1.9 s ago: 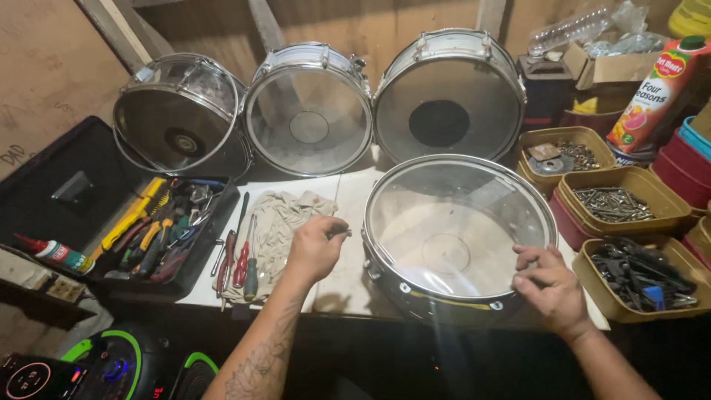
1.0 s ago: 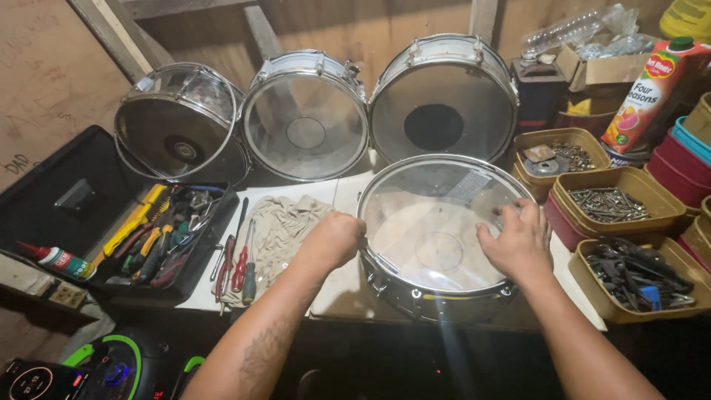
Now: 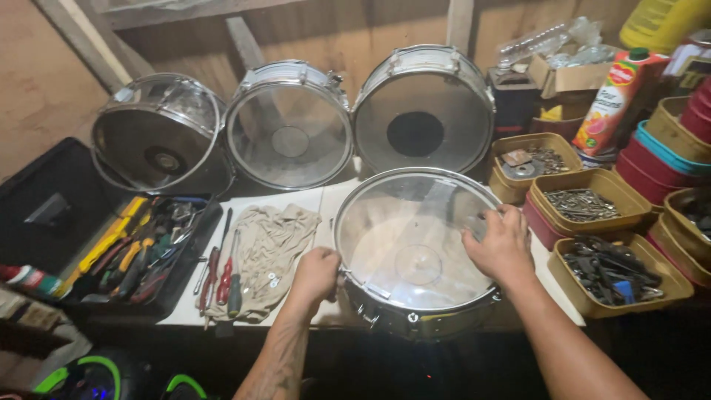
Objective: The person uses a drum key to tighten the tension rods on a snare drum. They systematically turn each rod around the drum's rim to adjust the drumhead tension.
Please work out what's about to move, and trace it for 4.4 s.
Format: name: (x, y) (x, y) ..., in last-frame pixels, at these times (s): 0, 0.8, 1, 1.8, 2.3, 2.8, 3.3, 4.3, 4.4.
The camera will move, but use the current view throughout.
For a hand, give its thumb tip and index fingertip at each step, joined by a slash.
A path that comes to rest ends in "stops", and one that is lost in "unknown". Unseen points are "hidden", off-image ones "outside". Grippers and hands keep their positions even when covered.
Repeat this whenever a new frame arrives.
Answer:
small metal drum key: (341, 270) (342, 271) (344, 264) (337, 271) (337, 269) (336, 267) (336, 265) (320, 224) (321, 229)
left hand: (337, 261)/(344, 265) (336, 264)/(337, 252) (353, 261)/(337, 267) (335, 267)/(335, 267) (356, 259)/(344, 275) (350, 265)/(334, 287) (353, 268)/(340, 272) (315, 225)/(322, 220) (318, 227)/(325, 225)
right hand: (467, 233)/(485, 217) (468, 232)/(484, 215) (469, 232)/(484, 216) (470, 234)/(484, 222) (470, 235)/(483, 222) (469, 235)/(483, 223) (469, 234)/(483, 222) (496, 239)/(504, 214) (495, 239)/(504, 214)

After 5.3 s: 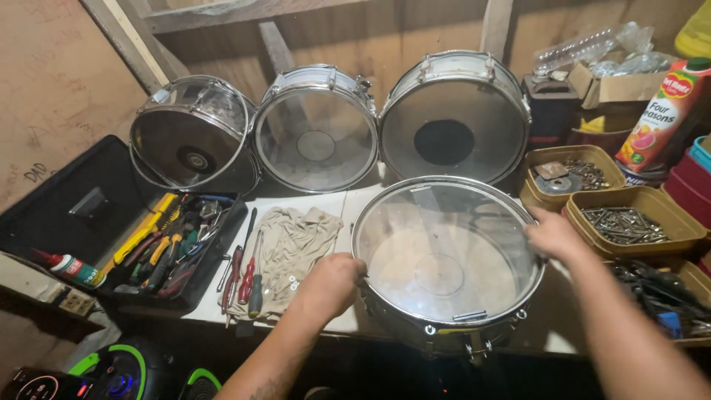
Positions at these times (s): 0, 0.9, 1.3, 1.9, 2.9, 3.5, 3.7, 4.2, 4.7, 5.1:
small metal drum key: hidden (350, 252) (361, 274) (359, 276) (338, 246) (344, 266) stops
left hand: (345, 289)/(357, 284) (356, 258)/(352, 250) (369, 275)/(351, 275) (375, 282)/(371, 278) (339, 255)/(339, 239) (342, 270)/(351, 260) (344, 272)/(356, 269) (339, 269)/(350, 274) (340, 273)/(351, 274) (348, 281)/(353, 278)
right hand: (528, 229)/(528, 206) (527, 228)/(539, 217) (541, 227)/(534, 228) (540, 227)/(535, 227) (526, 280)/(544, 251) (529, 236)/(549, 219) (516, 228)/(539, 215) (508, 233)/(531, 222) (465, 256)/(479, 246) (452, 258)/(456, 250)

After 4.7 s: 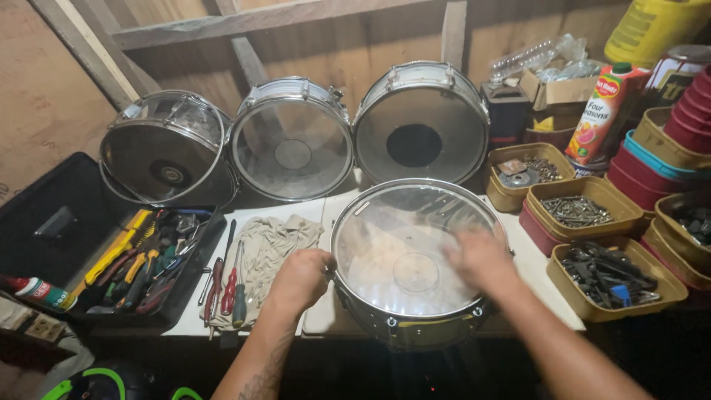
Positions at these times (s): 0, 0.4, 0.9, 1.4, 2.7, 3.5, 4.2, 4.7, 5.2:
left hand: (323, 273)/(333, 273) (331, 280)/(335, 277) (334, 279)/(330, 270) (325, 258)/(331, 252) (349, 262)/(331, 273) (343, 270)/(337, 269) (325, 262)/(324, 258) (333, 268)/(326, 266) (338, 277)/(321, 301)
right hand: (439, 248)/(451, 238) (427, 249)/(430, 242) (496, 220)/(504, 216) (499, 219)/(499, 220) (500, 218)/(498, 222) stops

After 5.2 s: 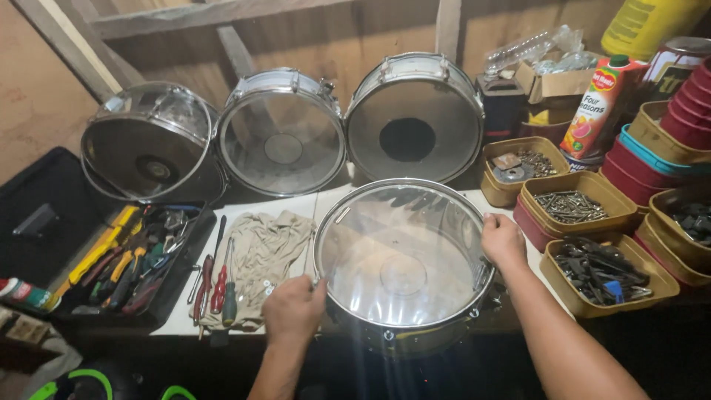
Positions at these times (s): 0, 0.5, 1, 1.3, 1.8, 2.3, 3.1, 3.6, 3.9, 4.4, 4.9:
snare drum with clear head: (403, 262) (404, 263) (403, 263) (403, 262) (405, 263) (407, 262) (412, 254) (419, 250) (418, 249) stops
small metal drum key: (315, 284) (325, 282) (320, 296) (319, 294) (317, 290) (315, 287) (288, 262) (322, 269) (329, 274) (337, 276) (338, 273)
left hand: (326, 280)/(308, 305) (334, 282)/(328, 275) (341, 292)/(325, 295) (332, 271)/(324, 276) (324, 287)/(321, 297) (323, 290)/(312, 294) (293, 267)/(287, 256) (323, 273)/(327, 263) (327, 278)/(333, 266) (332, 283)/(342, 279) (325, 273)/(334, 265)
right hand: (488, 214)/(487, 220) (488, 214)/(488, 218) (488, 214)/(488, 219) (489, 214)/(488, 219) (489, 215)/(490, 218) (493, 217)/(498, 219) (492, 251)/(499, 226) (477, 208)/(497, 209) (474, 211)/(497, 211) (502, 210)/(503, 218) (514, 215)/(511, 217)

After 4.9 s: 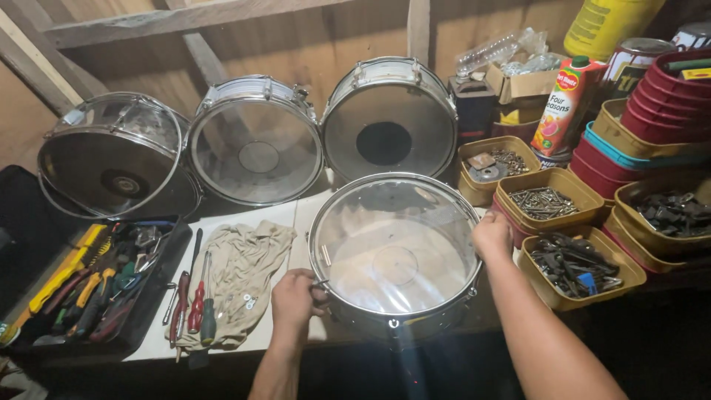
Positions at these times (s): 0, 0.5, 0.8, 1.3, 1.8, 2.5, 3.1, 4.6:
small metal drum key: (320, 283) (312, 281) (315, 283) (320, 286) hidden hidden (314, 272) (297, 268)
left hand: (307, 284)/(315, 275) (301, 275)/(312, 264) (331, 284)/(316, 287) (305, 292)/(315, 288) (330, 278)/(304, 312) (339, 278)/(321, 321) (314, 267)/(296, 309) (296, 269)/(299, 262)
right hand: (490, 213)/(488, 215) (491, 217)/(490, 214) (493, 217)/(492, 215) (493, 216)/(488, 216) (491, 217)/(487, 215) (491, 216)/(488, 212) (491, 216)/(489, 213) (470, 236)/(479, 217)

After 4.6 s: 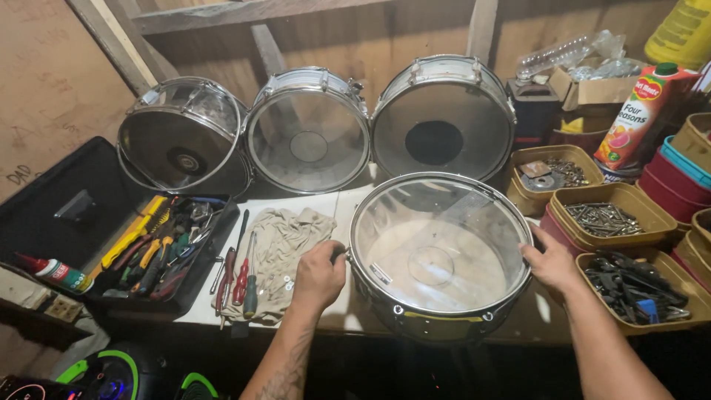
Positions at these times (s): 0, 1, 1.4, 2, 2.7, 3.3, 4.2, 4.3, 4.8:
left hand: (342, 256)/(345, 250) (344, 244)/(341, 253) (352, 256)/(337, 272) (364, 250)/(355, 254) (342, 253)/(339, 238) (333, 255)/(339, 247) (352, 249)/(340, 253) (345, 247)/(344, 246) (382, 289)/(364, 290)
right hand: (518, 244)/(529, 226) (516, 241)/(522, 223) (515, 241)/(519, 224) (519, 241)/(521, 224) (492, 299)/(532, 273) (516, 240)/(508, 210) (483, 282)/(522, 256) (485, 282)/(524, 258) (510, 274)/(528, 242)

